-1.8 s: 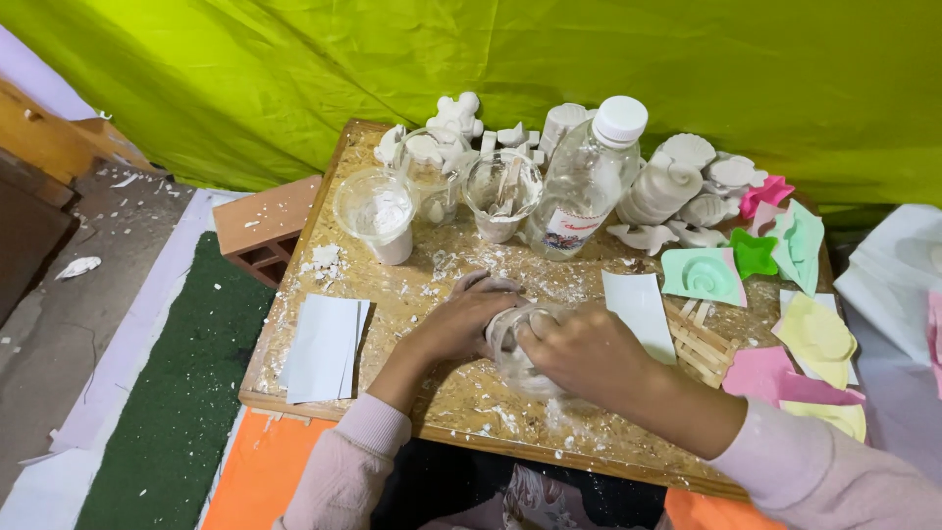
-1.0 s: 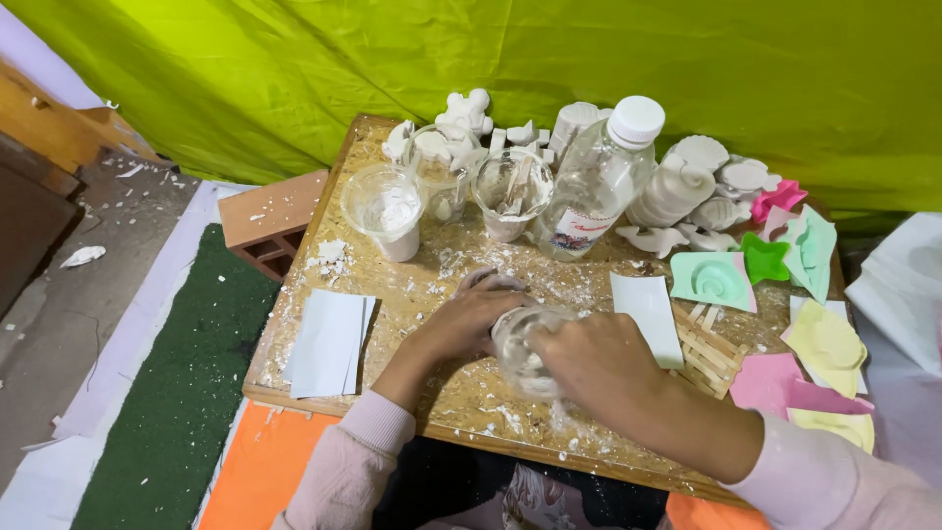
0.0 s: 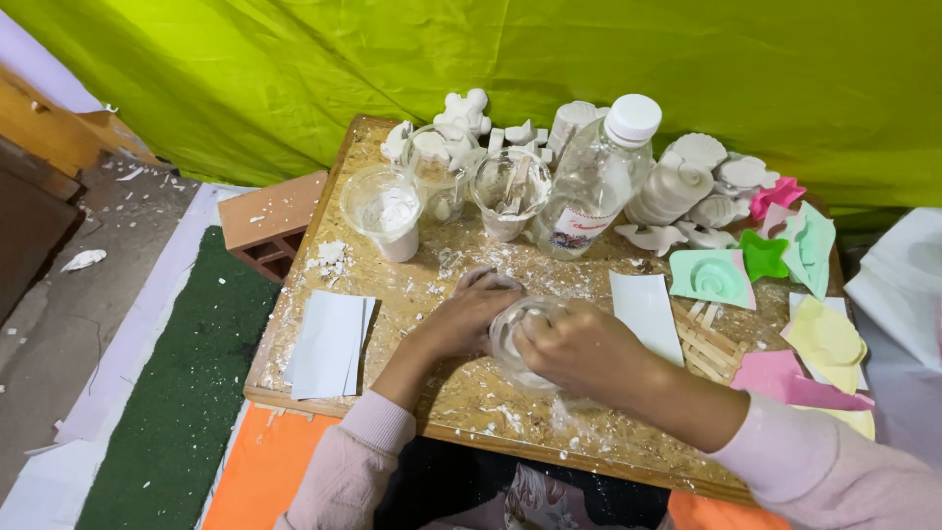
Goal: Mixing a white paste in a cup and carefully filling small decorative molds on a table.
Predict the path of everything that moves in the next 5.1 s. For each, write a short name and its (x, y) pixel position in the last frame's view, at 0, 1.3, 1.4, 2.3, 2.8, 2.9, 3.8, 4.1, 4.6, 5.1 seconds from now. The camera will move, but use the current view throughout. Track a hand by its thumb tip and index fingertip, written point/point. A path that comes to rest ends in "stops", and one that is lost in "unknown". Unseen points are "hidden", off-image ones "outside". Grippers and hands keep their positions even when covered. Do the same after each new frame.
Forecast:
left hand: (506, 368)/(531, 304) (508, 359)/(523, 302) (510, 358)/(522, 302) (508, 363)/(517, 302) (510, 358)/(520, 304) (513, 353)/(520, 302) (503, 364)/(522, 299) (505, 361)/(523, 306) (507, 362)/(518, 303) (506, 347)/(520, 297)
right hand: (539, 328)/(547, 338) (551, 326)/(555, 334) (544, 339)/(543, 352) (555, 327)/(560, 330) (552, 336)/(566, 341) (533, 344)/(546, 353) (547, 325)/(554, 336) (558, 332)/(556, 336) (537, 324)/(548, 331) (518, 335)/(536, 338)

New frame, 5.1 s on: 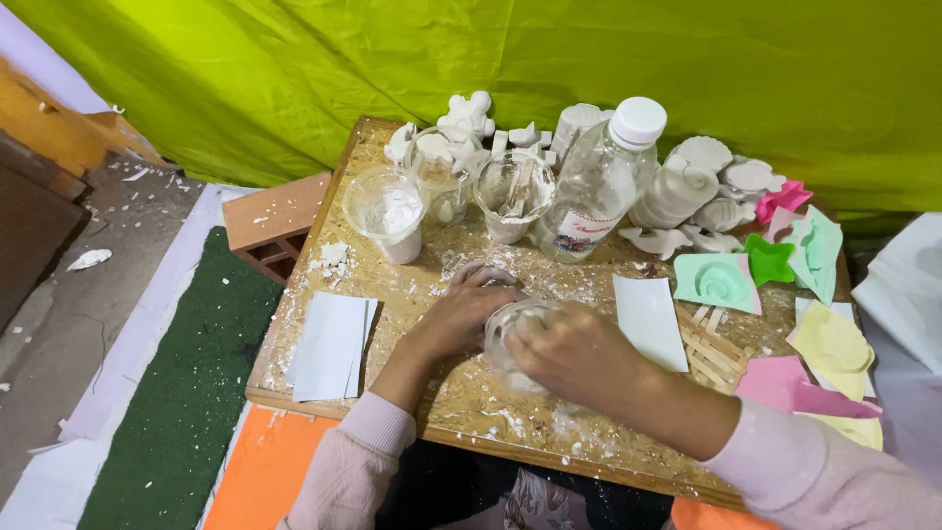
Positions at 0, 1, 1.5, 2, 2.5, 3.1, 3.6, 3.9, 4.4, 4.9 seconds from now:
left hand: (510, 350)/(525, 301) (503, 368)/(523, 299) (513, 357)/(520, 301) (509, 364)/(520, 299) (508, 347)/(515, 297) (506, 339)/(516, 303) (495, 349)/(519, 297) (502, 354)/(522, 298) (506, 346)/(515, 299) (513, 343)/(522, 296)
right hand: (523, 339)/(541, 343) (541, 323)/(552, 325) (553, 335)/(561, 353) (545, 335)/(538, 333) (544, 342)/(535, 343) (534, 351)/(536, 357) (536, 316)/(553, 331) (538, 328)/(557, 335) (550, 332)/(562, 353) (554, 333)/(556, 335)

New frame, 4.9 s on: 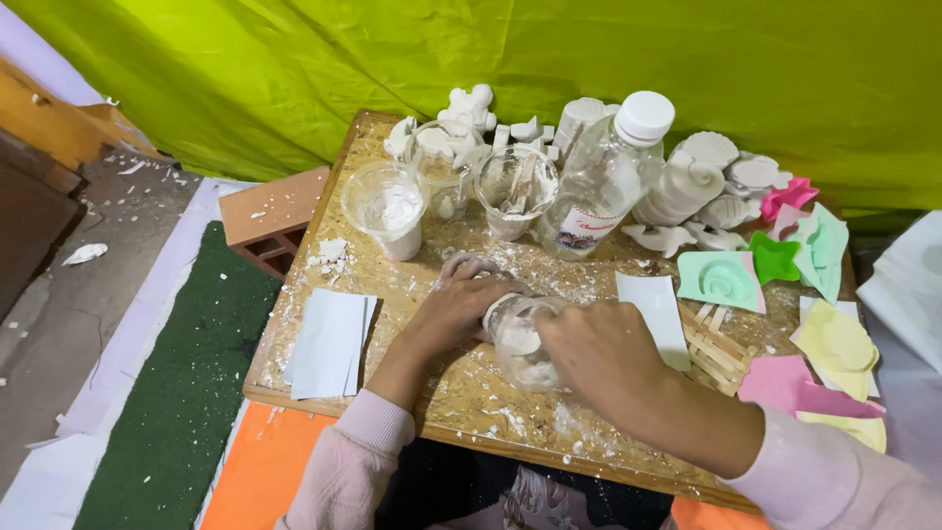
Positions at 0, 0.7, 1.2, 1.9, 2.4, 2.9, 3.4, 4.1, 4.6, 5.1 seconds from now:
right hand: (555, 331)/(557, 333) (545, 339)/(542, 342) (538, 336)/(537, 340) (547, 322)/(543, 326) (551, 324)/(558, 331) (554, 339)/(551, 338) (548, 318)/(549, 321) (553, 344)/(552, 353) (571, 337)/(574, 341) (551, 328)/(539, 323)

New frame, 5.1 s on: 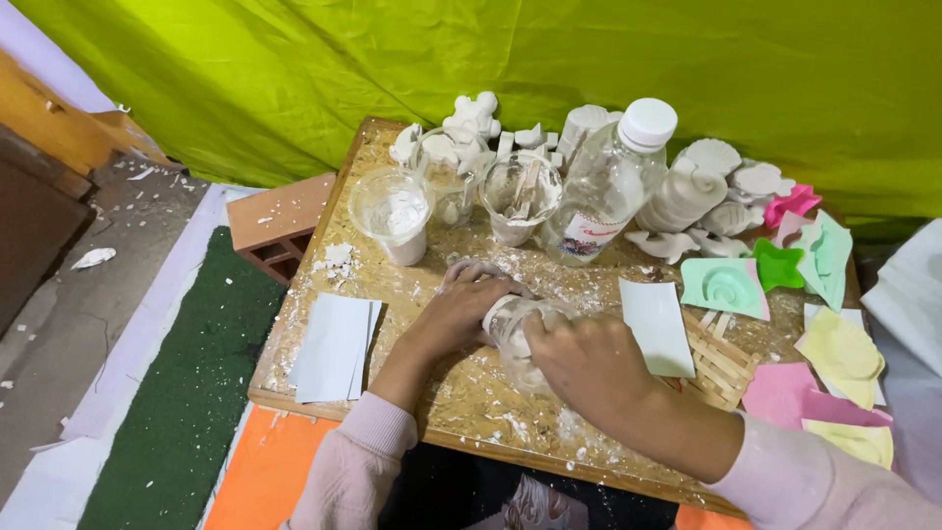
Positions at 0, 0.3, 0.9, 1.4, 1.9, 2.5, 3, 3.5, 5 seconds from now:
left hand: (511, 351)/(524, 293) (511, 353)/(522, 294) (508, 356)/(522, 302) (505, 368)/(519, 303) (508, 370)/(527, 297) (509, 358)/(521, 297) (508, 342)/(525, 297) (512, 357)/(514, 298) (510, 357)/(513, 300)
right hand: (555, 333)/(544, 328) (558, 338)/(554, 343) (547, 345)/(567, 353) (558, 345)/(581, 349) (556, 334)/(572, 349) (569, 336)/(572, 352) (573, 367)/(563, 342) (541, 326)/(541, 330) (553, 345)/(569, 354)

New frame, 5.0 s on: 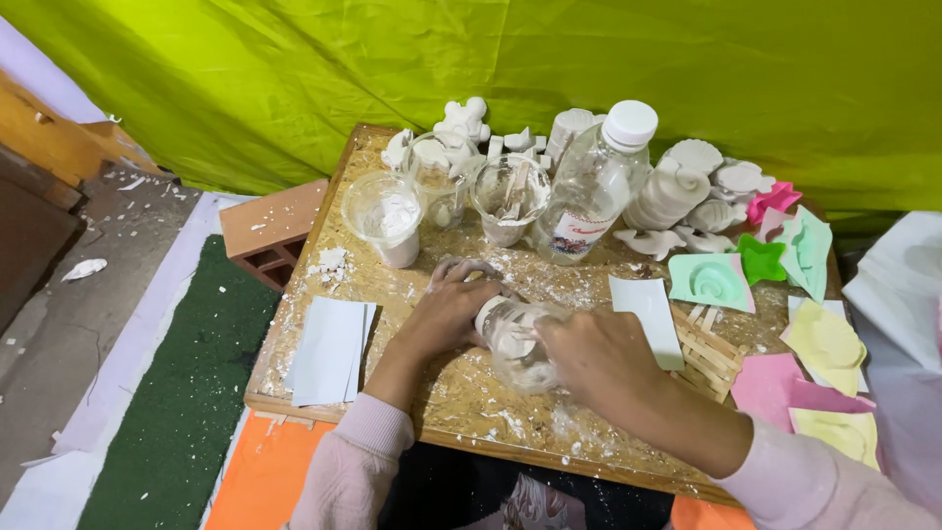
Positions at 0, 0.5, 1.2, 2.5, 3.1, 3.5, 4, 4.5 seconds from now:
clear plastic mixing cup: (523, 343) (524, 342) (493, 301) (483, 299) stops
wooden stirring stick: (524, 334) (542, 333) (526, 314) (470, 275) (461, 268) (466, 273) (465, 259) (461, 175)
plaster-coated metal spoon: hidden hidden hidden (512, 208) (564, 202) (534, 277) (523, 303) (544, 284)
left hand: (502, 355)/(504, 299) (499, 350)/(509, 293) (479, 402)/(485, 283) (459, 275)/(460, 257) (452, 247)/(451, 236) (462, 243)/(460, 235) (458, 231)/(458, 223) (452, 160)/(448, 147)
right hand: (544, 340)/(560, 349) (577, 352)/(581, 345) (548, 316)/(545, 305) (543, 170)/(540, 172) (644, 239)/(625, 228) (599, 288)/(584, 285) (566, 302)/(563, 303) (598, 286)/(590, 283)

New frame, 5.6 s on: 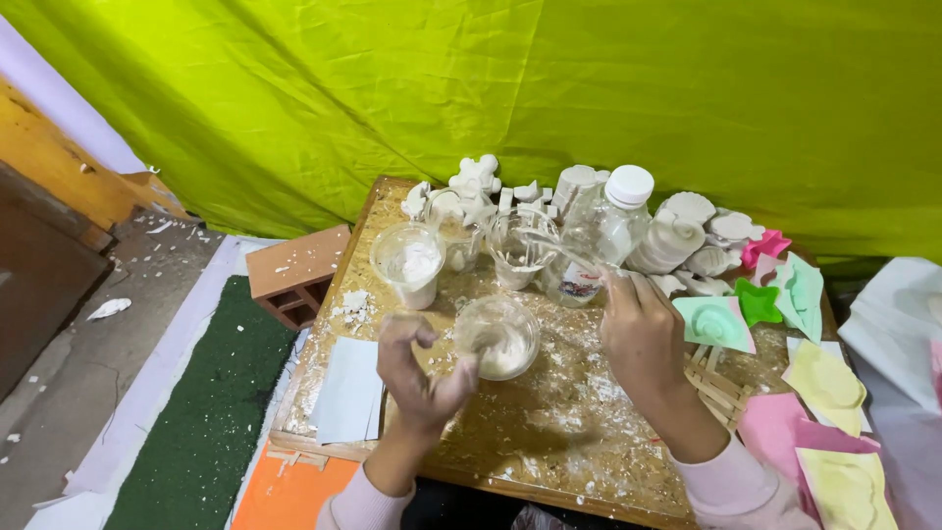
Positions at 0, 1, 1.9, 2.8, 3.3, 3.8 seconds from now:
plaster-coated metal spoon: (574, 256) (590, 273) (613, 297) (817, 230) (905, 214) (844, 226)
long mint green silicone mold: (801, 294) (801, 294) (801, 294) (793, 298) (830, 291) (764, 314)
left hand: (465, 350)/(435, 341) (487, 378)/(441, 293) (551, 242)/(551, 235) (498, 261)/(515, 259) (507, 397)/(442, 339) (507, 388)/(491, 347)
right hand: (613, 284)/(608, 282) (628, 313)/(613, 292) (650, 333)/(632, 317) (807, 277)/(822, 276) (858, 273)/(887, 269) (800, 295)/(830, 282)

